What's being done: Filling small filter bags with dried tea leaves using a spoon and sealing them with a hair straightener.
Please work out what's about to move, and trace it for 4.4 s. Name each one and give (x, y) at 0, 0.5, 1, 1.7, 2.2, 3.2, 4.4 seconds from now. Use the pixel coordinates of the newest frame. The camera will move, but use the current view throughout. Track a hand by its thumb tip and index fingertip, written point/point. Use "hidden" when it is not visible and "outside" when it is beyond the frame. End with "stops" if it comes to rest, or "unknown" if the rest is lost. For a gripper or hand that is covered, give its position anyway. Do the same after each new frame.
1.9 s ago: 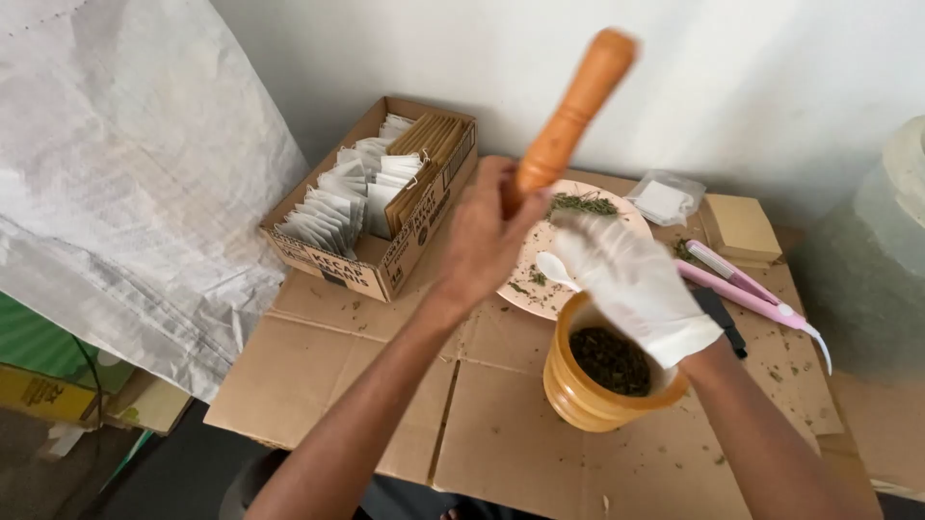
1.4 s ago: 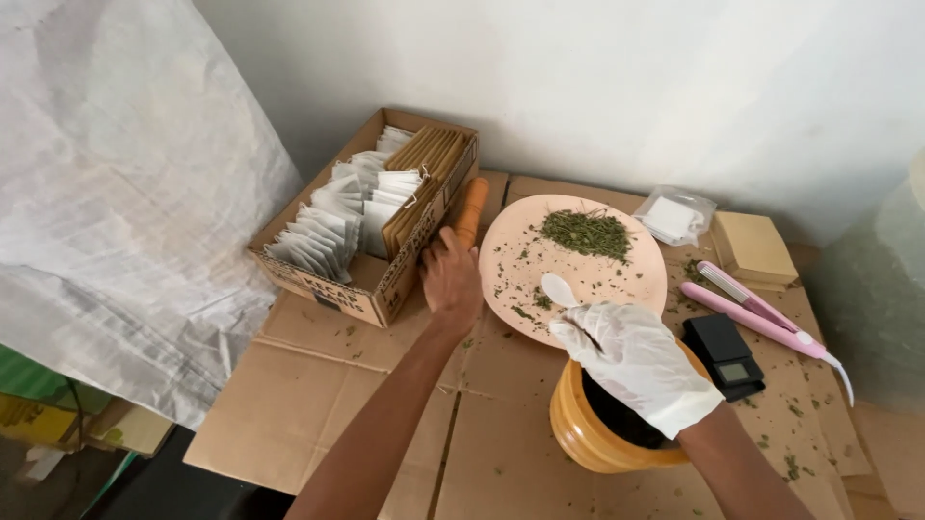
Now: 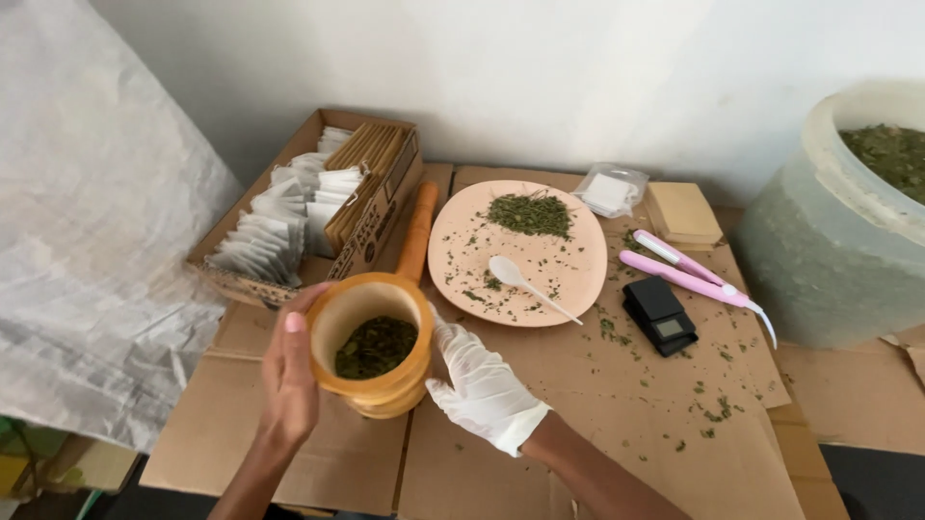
wooden mortar: (373, 345) (369, 345) (369, 345) (354, 323) (460, 258) (509, 279) (516, 290)
pink plate: (517, 253) (518, 259) (536, 338) (540, 346) stops
white plastic spoon: (530, 287) (530, 287) (530, 287) (546, 375) (597, 340) (542, 280) (550, 307)
left hand: (295, 321)/(328, 289) (485, 370)/(518, 337) (483, 351)/(497, 330) (415, 374)/(276, 333) (480, 319)/(445, 253) (508, 344)/(531, 250) (513, 351)/(544, 275)
right hand: (431, 382)/(422, 307) (538, 327)/(531, 313) (594, 428)/(562, 403) (532, 367)/(538, 325) (610, 352)/(602, 338) (553, 301)/(540, 271) (557, 324)/(545, 302)

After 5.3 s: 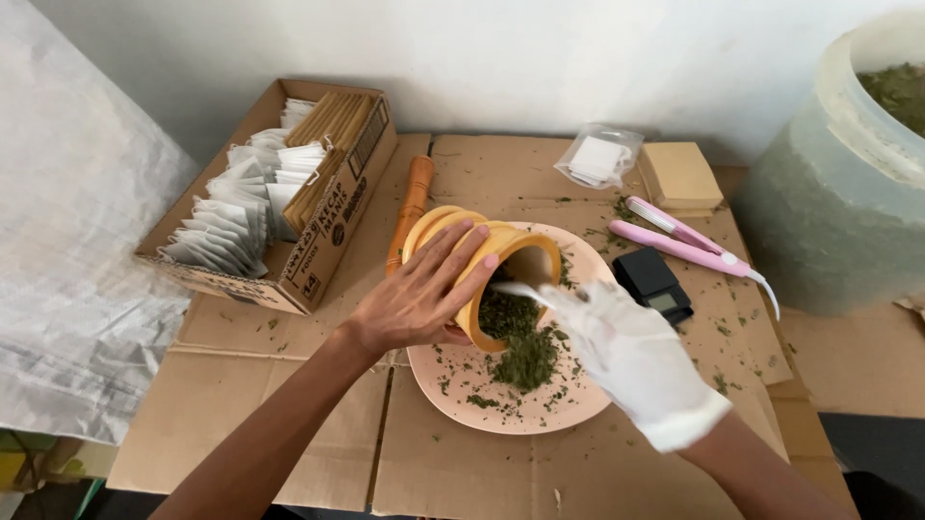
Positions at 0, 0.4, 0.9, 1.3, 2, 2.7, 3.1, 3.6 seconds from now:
white plastic spoon: (536, 295) (522, 323) (523, 321) (533, 280) (511, 311) (514, 312) (531, 299) (536, 328)
left hand: (487, 344)/(494, 259) (495, 352)/(496, 266) (493, 356)/(495, 270) (488, 346)/(507, 277) (492, 340)/(508, 272) (494, 347)/(508, 280) (486, 342)/(509, 288) (489, 344)/(511, 294)
right hand: (566, 326)/(541, 284) (561, 345)/(519, 313) (571, 339)/(525, 314) (548, 298)/(545, 282) (530, 318)/(518, 295) (531, 342)/(517, 315) (554, 310)/(542, 298) (567, 328)/(554, 316)

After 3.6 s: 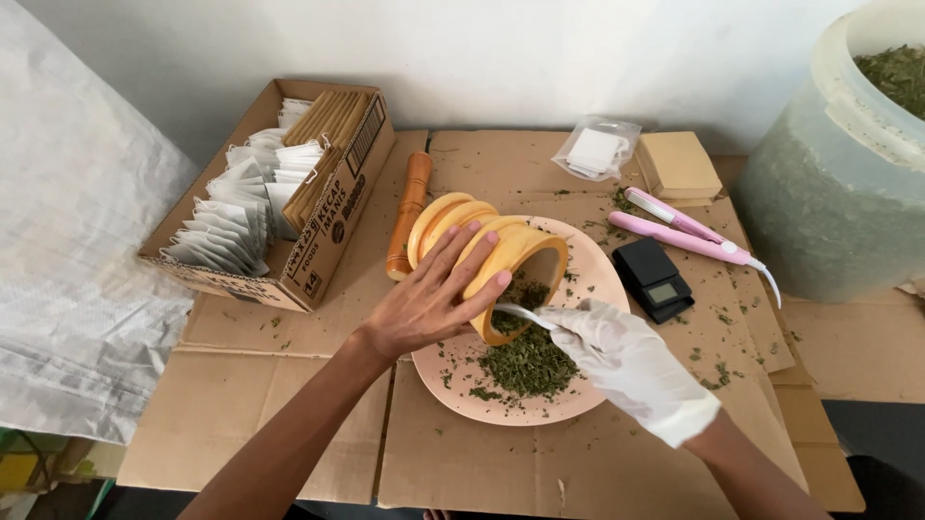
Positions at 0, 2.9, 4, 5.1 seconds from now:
wooden mortar: (490, 263) (492, 266) (305, 318) (293, 320)
white plastic spoon: (539, 318) (545, 333) (558, 299) (577, 265)
left hand: (493, 334)/(513, 283) (506, 336)/(491, 260) (353, 353)/(201, 320) (451, 275)/(471, 255)
right hand: (571, 317)/(557, 305) (622, 353)/(569, 337) (562, 327)/(569, 307) (595, 274)/(583, 261)

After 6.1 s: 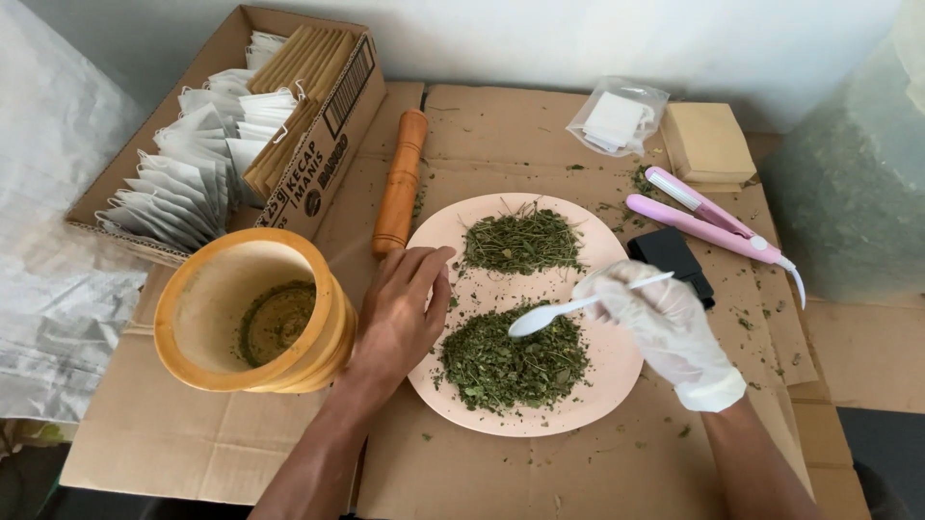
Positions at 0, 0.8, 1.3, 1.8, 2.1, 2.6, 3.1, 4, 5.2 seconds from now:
white plastic spoon: (581, 303) (580, 313) (561, 290) (584, 298) (619, 289) (612, 296) (611, 291) (615, 278) (611, 283)
right hand: (598, 287)/(580, 300) (603, 301)/(592, 307) (588, 280)/(567, 278) (599, 289)/(583, 285) (633, 280)/(610, 278) (635, 285)/(612, 281) (616, 276)/(607, 272) (616, 263)/(612, 257) (606, 278)/(603, 269)

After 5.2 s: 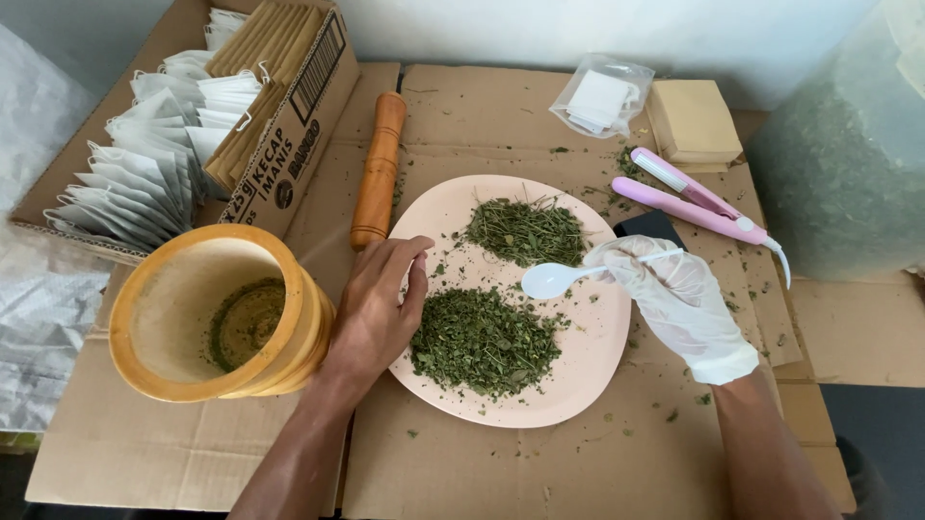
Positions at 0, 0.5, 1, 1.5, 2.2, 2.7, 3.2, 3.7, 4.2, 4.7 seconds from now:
white plastic spoon: (594, 269) (582, 260) (602, 279) (608, 282) (614, 286) (619, 285) (612, 292) (625, 275) (617, 283) (606, 288)
right hand: (589, 264)/(586, 254) (593, 258)/(585, 253) (614, 258)/(603, 259) (622, 263)/(607, 262) (636, 267)/(612, 274) (638, 270)/(616, 278) (630, 275)/(612, 290) (647, 265)/(622, 268) (637, 269)/(614, 270) (610, 274)/(602, 265)

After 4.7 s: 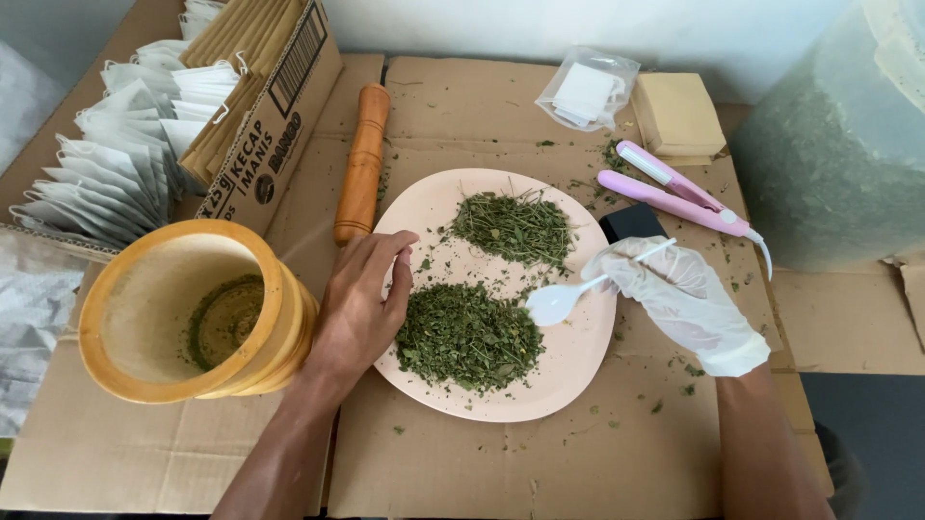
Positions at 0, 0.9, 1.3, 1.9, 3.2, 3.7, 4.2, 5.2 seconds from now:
white plastic spoon: (593, 282) (549, 270) (540, 276) (550, 262) (570, 275) (538, 329) stops
clear plastic packet of filter bags: (587, 91) (587, 91) (587, 91) (587, 91) (587, 91) (587, 91) (576, 92) (555, 122)
left hand: (402, 257)/(416, 243) (402, 257)/(419, 242) (402, 258)/(419, 242) (402, 258)/(420, 243) (403, 256)/(419, 241) (405, 256)/(418, 236) (527, 179)/(550, 166) (557, 135)/(563, 134)
right hand: (597, 267)/(588, 259) (567, 255)/(550, 254) (559, 264)/(545, 265) (543, 267)/(540, 273) (575, 265)/(568, 263) (654, 352)/(589, 302) (561, 120)/(567, 114) (562, 160)/(567, 117)

